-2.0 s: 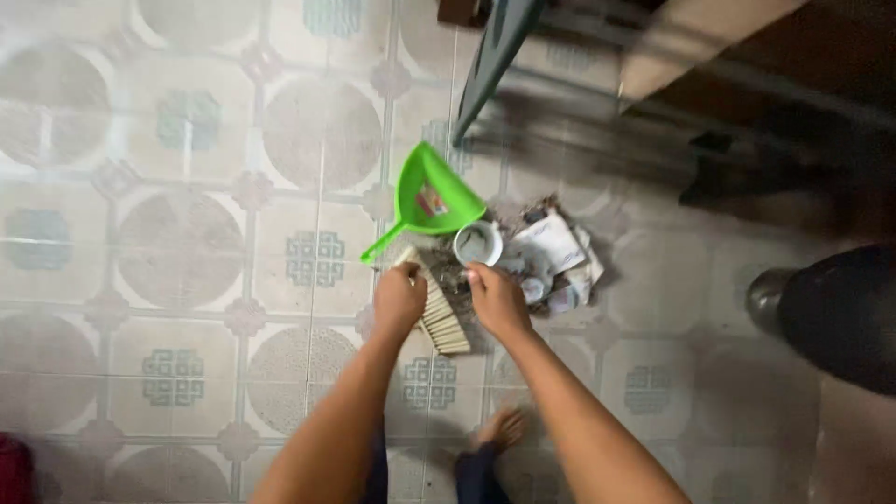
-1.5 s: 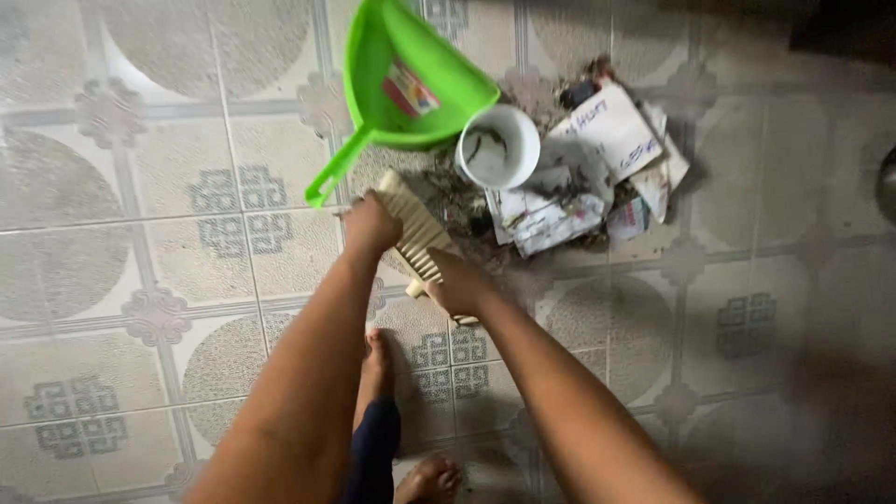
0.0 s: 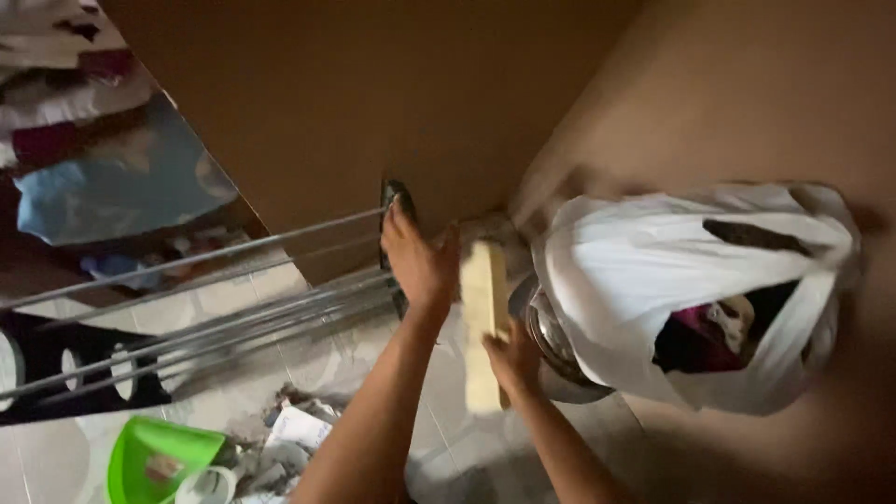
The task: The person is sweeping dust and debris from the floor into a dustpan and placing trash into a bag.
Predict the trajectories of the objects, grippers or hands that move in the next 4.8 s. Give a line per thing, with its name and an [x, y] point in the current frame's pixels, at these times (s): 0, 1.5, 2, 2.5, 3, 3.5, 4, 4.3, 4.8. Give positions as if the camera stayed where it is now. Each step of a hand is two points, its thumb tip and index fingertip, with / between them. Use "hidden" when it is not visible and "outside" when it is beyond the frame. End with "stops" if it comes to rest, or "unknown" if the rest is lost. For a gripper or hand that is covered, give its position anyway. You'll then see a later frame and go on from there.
cream broom head: [484, 326] [382, 358] [206, 367] [116, 407] [91, 367] [175, 354] [437, 362] [487, 318] [486, 320]
black shoe rack with metal rods: [210, 308] outside outside outside outside outside hidden hidden hidden
left hand: [451, 224]/[397, 197] outside outside outside outside [123, 355]/[117, 338] [399, 361]/[398, 348] [438, 347]/[439, 335] [435, 357]/[435, 345]
right hand: [483, 337]/[503, 321] [375, 363]/[387, 337] [187, 378]/[200, 350] [61, 418]/[98, 386] [50, 385]/[80, 356] [181, 368]/[204, 338] [433, 371]/[443, 355] [474, 340]/[485, 331] [482, 336]/[491, 332]

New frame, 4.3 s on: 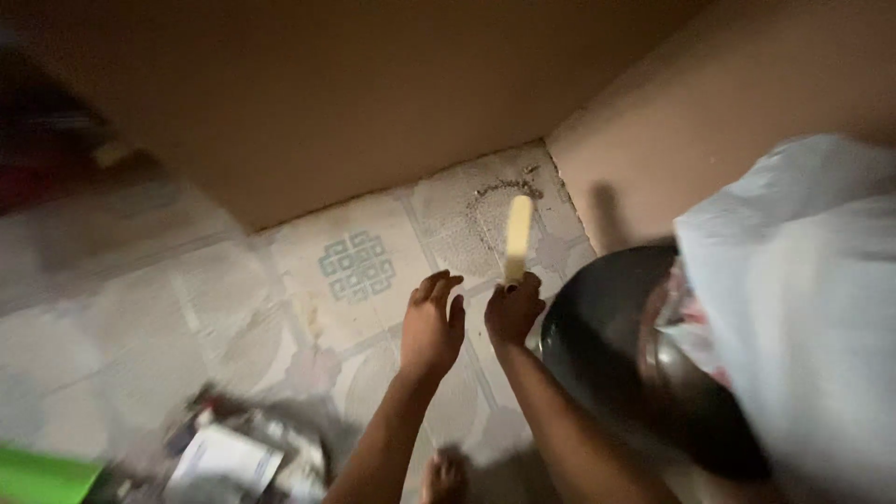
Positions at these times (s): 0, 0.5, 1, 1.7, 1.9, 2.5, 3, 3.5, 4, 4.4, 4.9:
cream broom head: [517, 255] [500, 257] [498, 236] [510, 225] [468, 244] [500, 230] [465, 238] [456, 269] [483, 219] [517, 239] [478, 213]
left hand: [459, 300]/[460, 280] [439, 305]/[438, 289] [380, 340]/[371, 301] [375, 316]/[379, 310] [386, 305]/[386, 297] [388, 291]/[389, 282] [381, 301]/[383, 295] [383, 295]/[384, 288] [374, 298]/[375, 292] [369, 298]/[371, 290] [364, 295]/[366, 288]
right hand: [501, 287]/[519, 276] [500, 279]/[513, 274] [494, 263]/[501, 257] [511, 246]/[518, 245] [473, 271]/[480, 259] [501, 233]/[504, 233] [485, 233]/[494, 235] [474, 256]/[478, 246] [483, 244]/[490, 240] [510, 264]/[525, 255] [486, 240]/[492, 240]

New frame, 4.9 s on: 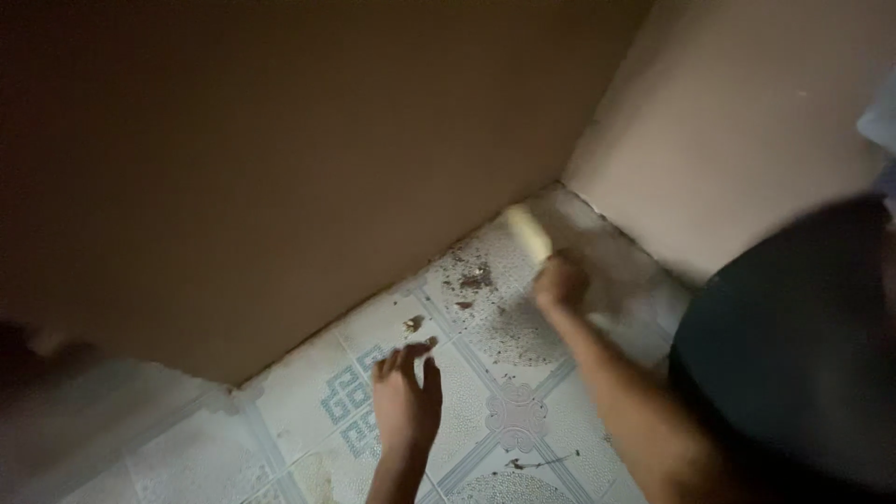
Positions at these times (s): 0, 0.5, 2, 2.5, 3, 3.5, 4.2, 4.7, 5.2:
cream broom head: [533, 239] [527, 262] [438, 308] [426, 342] [419, 363] [474, 287] [368, 351] [300, 416] [402, 374]
left hand: [429, 362]/[429, 352] [419, 355]/[416, 345] [417, 351]/[417, 342] [406, 363]/[407, 353] [394, 368]/[391, 358] [394, 375]/[391, 364] [353, 413]/[351, 406] [289, 470]/[286, 461] [301, 486]/[293, 475]
right hand: [553, 267]/[560, 266] [550, 287]/[548, 292] [466, 333]/[465, 327] [464, 357]/[465, 372] [472, 358]/[471, 360] [489, 311]/[492, 303] [402, 363]/[388, 331] [347, 427]/[348, 411] [437, 393]/[437, 370]

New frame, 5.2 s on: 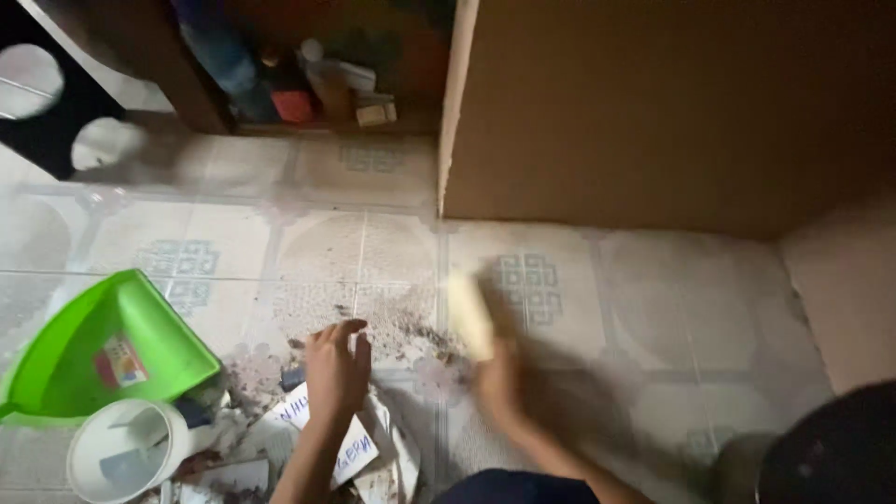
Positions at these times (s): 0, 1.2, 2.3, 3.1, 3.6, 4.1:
cream broom head: [473, 319] [581, 374] [329, 254] hidden hidden hidden
left hand: [362, 339]/[361, 327] [353, 343]/[358, 329] [278, 335]/[278, 325] unknown
right hand: [492, 355]/[503, 337] [569, 376]/[574, 378] [356, 275]/[346, 257] unknown

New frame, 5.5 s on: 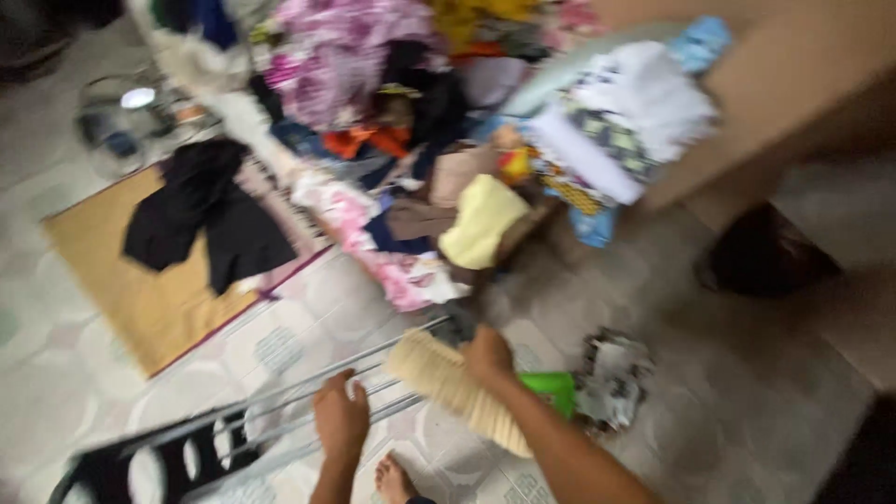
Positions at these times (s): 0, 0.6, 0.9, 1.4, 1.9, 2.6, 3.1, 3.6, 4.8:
cream broom head: [459, 389] [660, 477] [853, 499] outside outside [862, 191] [893, 170] outside [822, 195]
black shoe rack with metal rods: [287, 413] [535, 354] [695, 370] [782, 355] [796, 234] [787, 198] [821, 181] [848, 173] [871, 150]
left hand: [357, 383]/[350, 371] [491, 364]/[485, 338] [648, 374]/[640, 358] [780, 315]/[783, 302] [797, 201]/[790, 203] [786, 170]/[775, 174] [800, 160]/[793, 160] [789, 161]/[780, 157] [742, 208]/[725, 212]
right hand: [465, 345]/[477, 339] [698, 422]/[714, 405] [888, 440]/outside outside outside [864, 154]/[866, 139] [889, 135]/[893, 129] outside [814, 175]/[802, 171]

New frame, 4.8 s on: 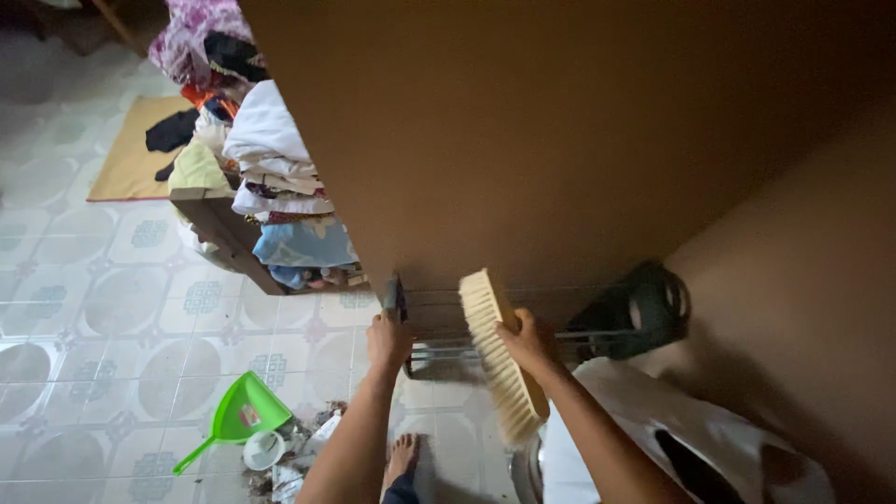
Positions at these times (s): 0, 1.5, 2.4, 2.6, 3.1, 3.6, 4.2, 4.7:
cream broom head: [503, 357] [691, 478] [648, 482] [640, 485] [702, 483] outside outside outside
black shoe rack with metal rods: [539, 325] [513, 361] stops
filled white plastic bag: [679, 441] [679, 441] [612, 483] [607, 484] [609, 474] [608, 462] [612, 451] [619, 444]
left hand: [403, 321]/[393, 318] outside/[629, 435] [577, 492]/[598, 438] [568, 485]/[584, 423] [562, 468]/[567, 408] outside/[607, 418] [660, 484]/[655, 470] [684, 475]/[698, 469]
right hand: [495, 326]/[510, 319] [750, 459]/[745, 459] [677, 462]/[681, 470] [679, 468]/[685, 477] [727, 475]/[756, 462] outside outside outside

